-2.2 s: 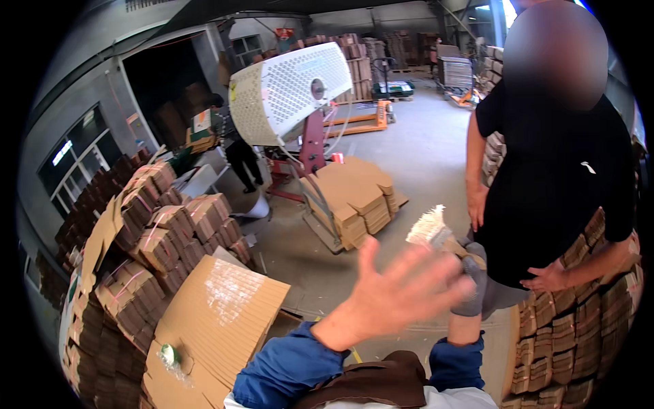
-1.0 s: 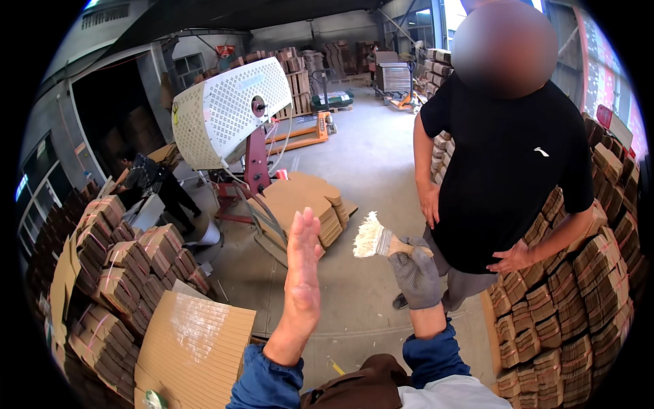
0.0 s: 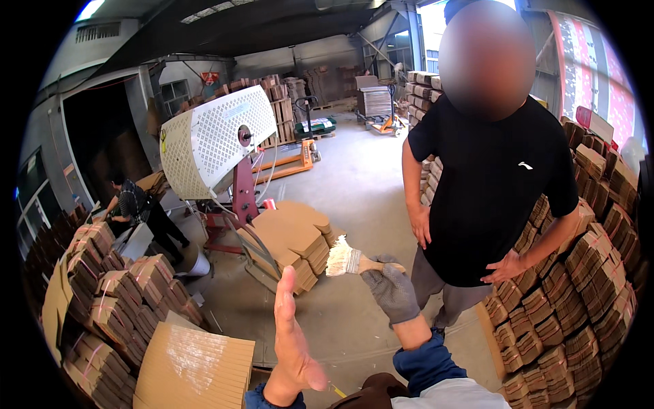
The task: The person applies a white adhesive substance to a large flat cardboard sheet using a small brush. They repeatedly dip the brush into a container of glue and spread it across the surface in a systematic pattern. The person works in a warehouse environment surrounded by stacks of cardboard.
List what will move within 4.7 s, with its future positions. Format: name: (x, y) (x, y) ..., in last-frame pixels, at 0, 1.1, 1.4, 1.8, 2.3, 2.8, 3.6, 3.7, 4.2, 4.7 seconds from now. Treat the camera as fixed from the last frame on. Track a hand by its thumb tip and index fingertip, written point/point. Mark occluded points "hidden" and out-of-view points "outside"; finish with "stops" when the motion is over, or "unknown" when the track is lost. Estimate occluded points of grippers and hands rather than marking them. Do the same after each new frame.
small wooden-handled glue brush: (358, 262) (197, 334) (218, 333) (286, 300) (237, 326) (263, 278) (368, 253) (318, 258) outside outside
left hand: (323, 396)/(281, 288) outside/(112, 368) outside/(110, 365) outside outside outside outside outside outside outside
right hand: (390, 268)/(382, 258) (223, 332)/(214, 329) (254, 340)/(243, 337) (325, 318)/(311, 308) (246, 315)/(244, 319) (282, 284)/(274, 282) (386, 273)/(375, 265) (343, 272)/(331, 268) (142, 408)/(143, 407) outside

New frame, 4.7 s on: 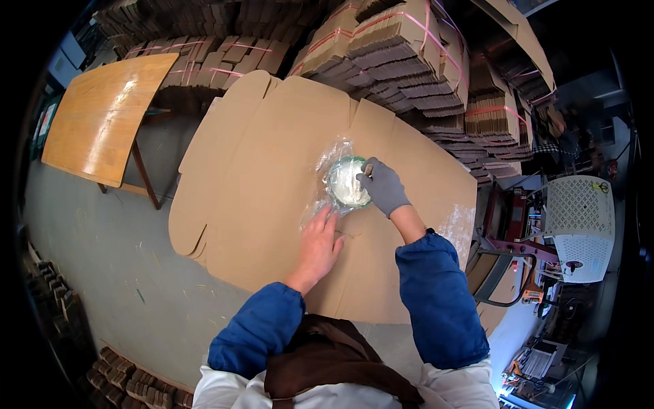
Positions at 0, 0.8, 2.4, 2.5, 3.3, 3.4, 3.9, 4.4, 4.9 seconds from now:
small wooden-handled glue brush: (361, 179) (392, 182) (442, 189) (442, 190) (466, 201) (462, 200) (467, 217) (471, 206) (474, 205)
left hand: (341, 238)/(335, 213) (347, 237)/(340, 215) (400, 240)/(405, 220) (400, 241)/(405, 220) unknown
right hand: (360, 177)/(368, 171) (411, 177)/(404, 180) (451, 189)/(449, 189) (451, 189)/(449, 190) (467, 198)/(467, 200) (467, 197)/(467, 200) (478, 216)/(477, 215) (475, 204)/(475, 206) (477, 201)/(477, 205)

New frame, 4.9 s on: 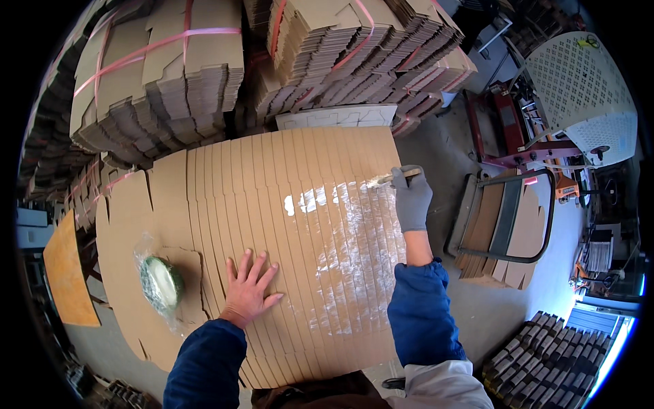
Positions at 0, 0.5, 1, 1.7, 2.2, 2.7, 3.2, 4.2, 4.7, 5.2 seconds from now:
small wooden-handled glue brush: (389, 179) (295, 207) (304, 192) (315, 222) (325, 257) (334, 210) (353, 193) (395, 187) (407, 186) (311, 202)
left hand: (280, 298)/(274, 267) (283, 295)/(278, 265) (285, 295)/(280, 265) (284, 294)/(272, 261) (279, 286)/(273, 260) stops
right hand: (391, 171)/(397, 175) (306, 200)/(314, 196) (308, 184)/(318, 183) (308, 222)/(316, 216) (319, 266)/(322, 259) (337, 239)/(331, 224) (358, 215)/(352, 201) (393, 202)/(391, 189) (397, 198)/(394, 185) (316, 221)/(307, 207)

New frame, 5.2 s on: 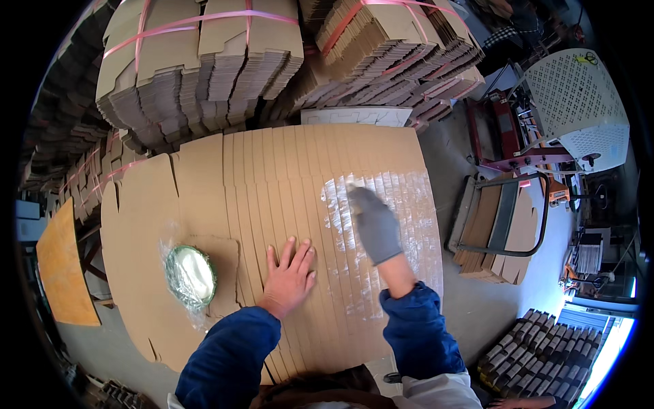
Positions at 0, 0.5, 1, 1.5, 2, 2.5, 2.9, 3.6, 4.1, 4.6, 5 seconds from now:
small wooden-handled glue brush: (355, 191) (380, 180) (320, 197) (285, 194) (292, 199) (362, 218) (311, 239) (398, 201) (388, 242) (365, 283) (361, 318)
left hand: (312, 275)/(310, 250) (315, 275)/(312, 251) (299, 293)/(295, 268) (299, 300)/(294, 274) (299, 299)/(293, 274) (298, 297)/(292, 272) (295, 296)/(289, 270) (290, 299)/(284, 272) (287, 298)/(280, 271) (282, 295)/(275, 271) (295, 293)/(285, 267)
right hand: (359, 209)/(351, 195) (379, 184)/(379, 177) (321, 207)/(316, 194) (301, 197)/(300, 188) (303, 198)/(303, 191) (337, 228)/(337, 217) (335, 243)/(334, 230) (385, 212)/(384, 201) (377, 268)/(380, 254) (374, 298)/(376, 289) (373, 329)/(370, 320)

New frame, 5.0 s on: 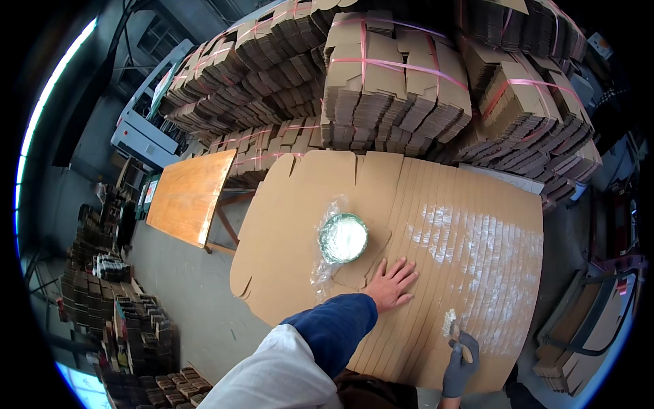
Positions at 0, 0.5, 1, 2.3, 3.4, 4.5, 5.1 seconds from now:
small wooden-handled glue brush: (455, 332) (468, 341) (498, 331) (531, 372) (517, 395) (492, 363) (427, 302)
left hand: (412, 296)/(415, 272) (410, 295)/(415, 272) (403, 294)/(408, 270) (416, 293)/(420, 269) (426, 270)/(436, 254) (370, 310)/(381, 293) (369, 316)/(379, 297)
right hand: (459, 346)/(461, 337) (469, 355)/(472, 346) (484, 346)/(494, 337) (546, 387)/(565, 369) (533, 408)/(547, 393) (492, 368)/(496, 360) (434, 319)/(435, 308)

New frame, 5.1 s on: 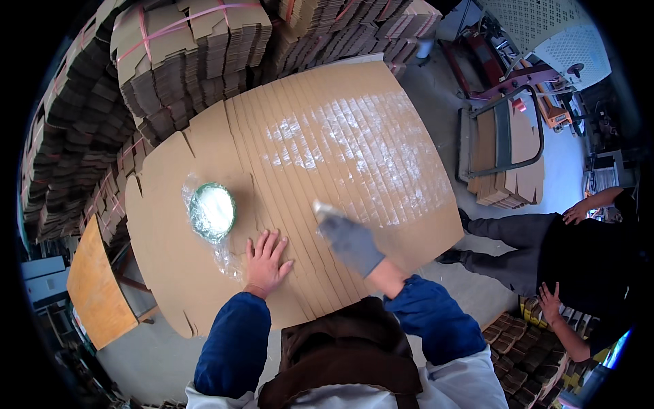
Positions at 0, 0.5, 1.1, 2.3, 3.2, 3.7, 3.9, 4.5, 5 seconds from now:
small wooden-handled glue brush: (326, 213) (360, 139) (334, 119) (348, 183) (368, 242) (418, 212) (428, 199) (428, 190) (427, 157)
right hand: (345, 222)/(337, 212) (350, 161)/(345, 157) (337, 134)/(332, 129) (349, 209)/(345, 197) (376, 260)/(373, 251) (402, 234)/(400, 224) (421, 213)/(421, 203) (420, 208)/(422, 198) (423, 166)/(424, 159)

